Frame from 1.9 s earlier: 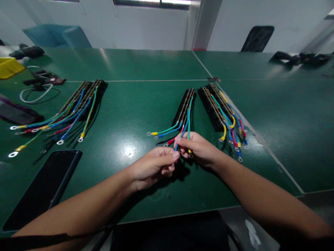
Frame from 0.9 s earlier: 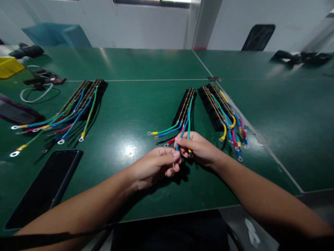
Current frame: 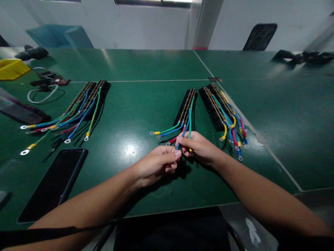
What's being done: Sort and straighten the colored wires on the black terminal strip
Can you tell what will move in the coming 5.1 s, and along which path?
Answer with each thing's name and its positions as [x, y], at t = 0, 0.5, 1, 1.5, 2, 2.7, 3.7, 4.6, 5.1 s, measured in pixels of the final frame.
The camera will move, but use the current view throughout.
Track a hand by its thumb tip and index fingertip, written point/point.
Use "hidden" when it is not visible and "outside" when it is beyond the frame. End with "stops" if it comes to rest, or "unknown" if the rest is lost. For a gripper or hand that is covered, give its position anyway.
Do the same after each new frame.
left hand: [184, 153]/[178, 161] [184, 153]/[178, 162] [186, 154]/[186, 163] [185, 155]/[180, 164] [185, 155]/[180, 163] [184, 155]/[183, 162] stops

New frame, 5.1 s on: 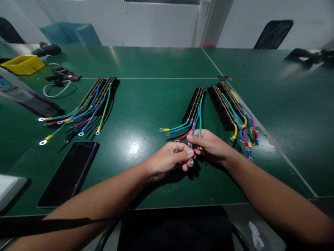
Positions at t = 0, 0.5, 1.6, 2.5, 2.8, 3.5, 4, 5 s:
left hand: [197, 152]/[194, 160] [197, 153]/[195, 159] [197, 152]/[194, 159] [187, 152]/[182, 158] [187, 151]/[181, 159] [191, 158]/[181, 157] [185, 150]/[179, 155] [183, 148]/[179, 152]

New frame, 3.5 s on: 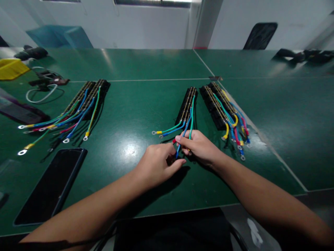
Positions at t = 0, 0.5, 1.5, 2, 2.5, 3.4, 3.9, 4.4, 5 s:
left hand: [183, 160]/[173, 160] [177, 153]/[171, 158] [175, 150]/[171, 155] [176, 152]/[172, 156] [177, 152]/[173, 156] [177, 152]/[173, 158] [177, 152]/[174, 158] [177, 152]/[174, 158] [179, 154]/[173, 159]

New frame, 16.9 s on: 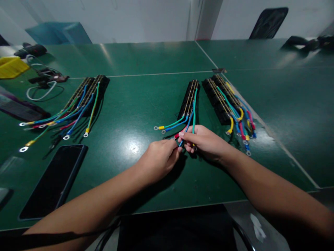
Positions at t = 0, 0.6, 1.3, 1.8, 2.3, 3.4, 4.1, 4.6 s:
left hand: [179, 149]/[176, 154] [179, 149]/[176, 155] [178, 147]/[176, 156] [182, 150]/[175, 155] [180, 145]/[187, 150] [186, 146]/[185, 154] [187, 147]/[184, 155] [188, 148]/[183, 156]

